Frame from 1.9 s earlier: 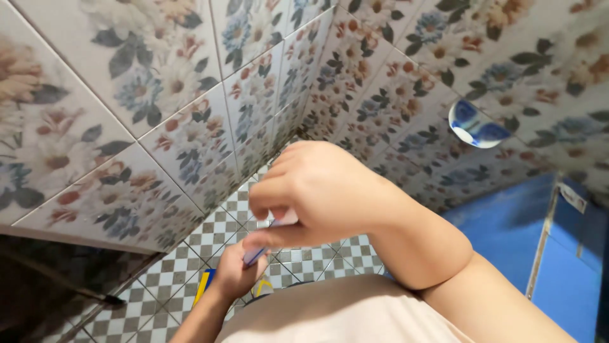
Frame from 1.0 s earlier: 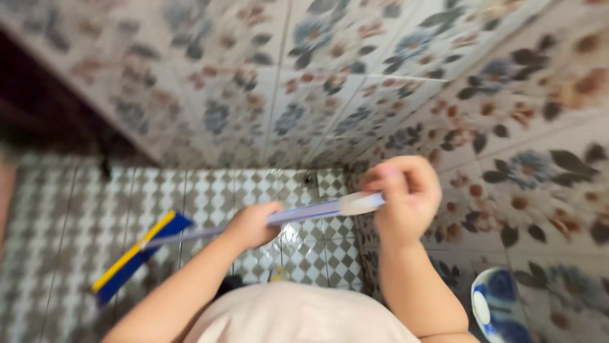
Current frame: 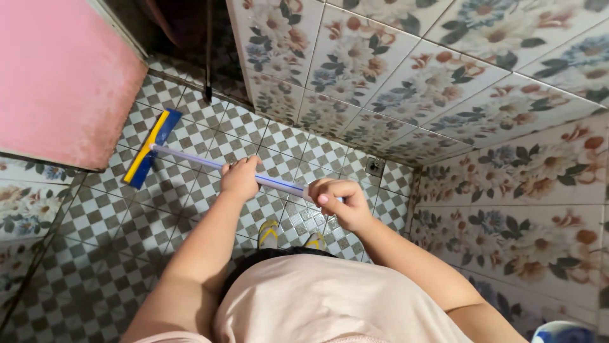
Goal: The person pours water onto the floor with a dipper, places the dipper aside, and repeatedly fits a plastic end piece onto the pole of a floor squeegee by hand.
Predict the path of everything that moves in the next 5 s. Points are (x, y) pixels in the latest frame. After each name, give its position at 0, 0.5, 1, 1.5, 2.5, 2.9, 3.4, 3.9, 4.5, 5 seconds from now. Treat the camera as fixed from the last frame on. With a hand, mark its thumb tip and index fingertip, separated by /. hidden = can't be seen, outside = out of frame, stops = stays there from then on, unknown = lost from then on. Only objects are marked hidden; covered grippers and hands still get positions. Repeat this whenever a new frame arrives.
blue and yellow floor squeegee with lavender pole: (261, 179) (288, 178) (283, 185) (316, 178) (402, 210) (401, 207) (343, 217) (288, 185) (351, 190) (376, 229)
left hand: (260, 180)/(260, 163) (341, 203)/(342, 191) (343, 218)/(339, 211) (311, 188)/(312, 178) (431, 250)/(428, 239) (396, 209)/(389, 203) (352, 213)/(342, 211) (300, 186)/(297, 177) (336, 196)/(337, 180) (355, 213)/(359, 201)
right hand: (321, 198)/(328, 213) (480, 240)/(479, 258) (510, 247)/(494, 260) (423, 210)/(421, 222) outside (578, 302)/(607, 282) (455, 319)/(467, 294) (359, 217)/(361, 209) (517, 226)/(516, 219) outside/(599, 322)

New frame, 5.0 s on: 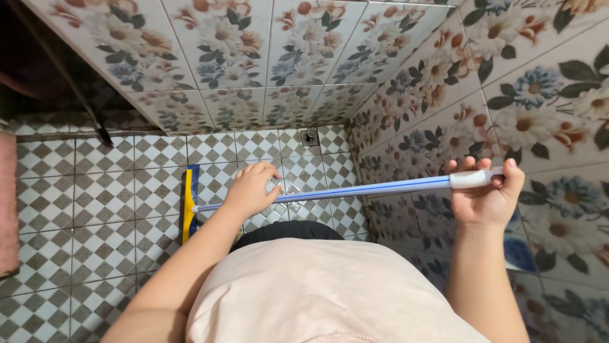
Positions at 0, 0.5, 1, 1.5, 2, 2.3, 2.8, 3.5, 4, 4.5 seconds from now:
blue and yellow floor squeegee with lavender pole: (295, 197) (290, 182) (241, 166) (126, 180) (232, 162) (281, 176) (292, 172) (253, 146) (230, 152) (178, 161)
left hand: (278, 191)/(276, 178) (270, 192)/(267, 182) (239, 199)/(234, 189) (206, 211)/(199, 200) (237, 195)/(233, 183) (260, 188)/(257, 175) (263, 186)/(258, 174) (240, 188)/(235, 178) (234, 190)/(230, 181) (239, 186)/(231, 161)
right hand: (512, 160)/(495, 182) (472, 127)/(462, 149) (371, 121)/(368, 136) (219, 166)/(218, 164) (360, 121)/(356, 117) (492, 134)/(472, 142) (500, 126)/(484, 143) (411, 89)/(402, 108) (374, 117)/(361, 124) (285, 154)/(282, 153)

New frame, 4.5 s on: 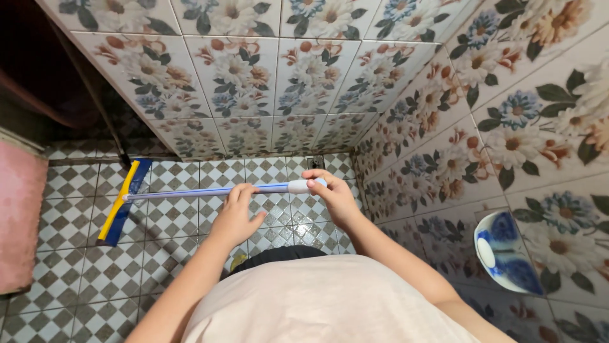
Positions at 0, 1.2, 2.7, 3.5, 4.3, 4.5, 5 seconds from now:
blue and yellow floor squeegee with lavender pole: (207, 191) (188, 229) (196, 222) (196, 220) (194, 222) (193, 217) (189, 211)
left hand: (263, 216)/(256, 192) (336, 192)/(341, 198) (302, 189)/(307, 191) (302, 188)/(307, 190) (301, 189)/(304, 189) (299, 185)/(298, 186) (285, 180)/(282, 174)
right hand: (310, 185)/(306, 184) (302, 268)/(300, 255) (276, 246)/(298, 234) (274, 246)/(296, 237) (275, 238)/(291, 232) (278, 223)/(280, 220) (283, 219)/(282, 218)

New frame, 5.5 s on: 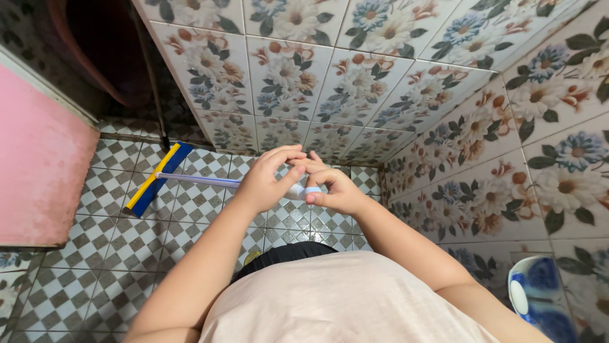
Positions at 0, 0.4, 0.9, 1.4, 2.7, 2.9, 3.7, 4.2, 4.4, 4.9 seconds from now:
blue and yellow floor squeegee with lavender pole: (221, 182) (214, 180) (250, 181) (298, 202) (151, 283) (171, 264) (311, 183) (358, 196) (348, 191) (246, 202)
left hand: (301, 171)/(301, 156) (278, 202)/(279, 169) (307, 202)/(311, 189) (363, 225)/(369, 210) (215, 240)/(204, 230) (231, 226)/(222, 214) (364, 210)/(373, 198) (406, 231)/(416, 219) (394, 221)/(404, 210) (293, 208)/(300, 196)
right hand: (308, 200)/(313, 200) (302, 187)/(314, 194) (352, 192)/(354, 204) (475, 206)/(468, 219) (231, 184)/(245, 189) (250, 162)/(264, 169) (499, 193)/(495, 219) outside/(603, 266) outside/(589, 242) (401, 166)/(406, 186)

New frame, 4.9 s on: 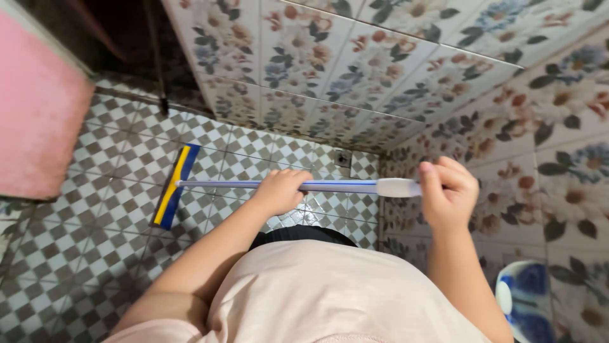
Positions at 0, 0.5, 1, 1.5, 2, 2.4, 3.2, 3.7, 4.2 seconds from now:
blue and yellow floor squeegee with lavender pole: (255, 184) (243, 164) (285, 156) (331, 159) (372, 174) (341, 166) (220, 168) (215, 152) (322, 163)
left hand: (301, 194)/(308, 183) (241, 173)/(247, 162) (279, 168)/(289, 153) (371, 195)/(371, 189) (404, 215)/(409, 206) (378, 201)/(379, 185) (262, 182)/(249, 157) (251, 181)/(233, 154) (314, 176)/(321, 161)
right hand: (424, 165)/(425, 185) (309, 150)/(328, 155) (368, 155)/(384, 162) (539, 194)/(534, 214) outside/(607, 261) (604, 210)/(563, 216) (335, 140)/(350, 153) (316, 129)/(341, 137) (462, 138)/(474, 162)

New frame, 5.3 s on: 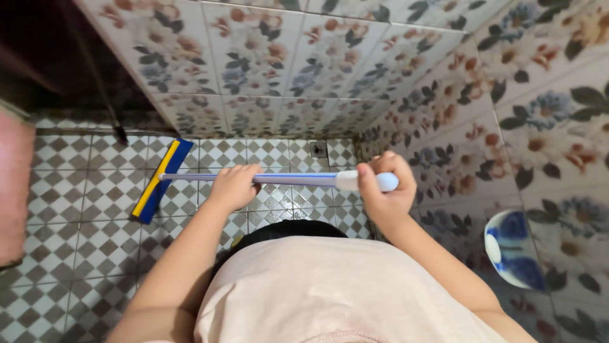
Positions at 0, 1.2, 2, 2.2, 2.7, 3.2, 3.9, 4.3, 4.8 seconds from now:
blue and yellow floor squeegee with lavender pole: (264, 178) (217, 179) (215, 179) (220, 183) (228, 179) (240, 177) (351, 157) (342, 157) (317, 175)
left hand: (257, 186)/(259, 173) (238, 184)/(233, 179) (239, 175)/(233, 181) (241, 176)/(237, 183) (251, 174)/(245, 181) (251, 182)/(247, 181) (335, 182)/(337, 174) (331, 181)/(330, 175) (317, 198)/(316, 190)
right hand: (361, 166)/(377, 180) (279, 178)/(315, 173) (305, 227)/(319, 183) (330, 233)/(330, 190) (316, 191)/(334, 173) (349, 181)/(362, 186) (576, 167)/(534, 189) (556, 152)/(521, 177) (545, 200)/(499, 220)

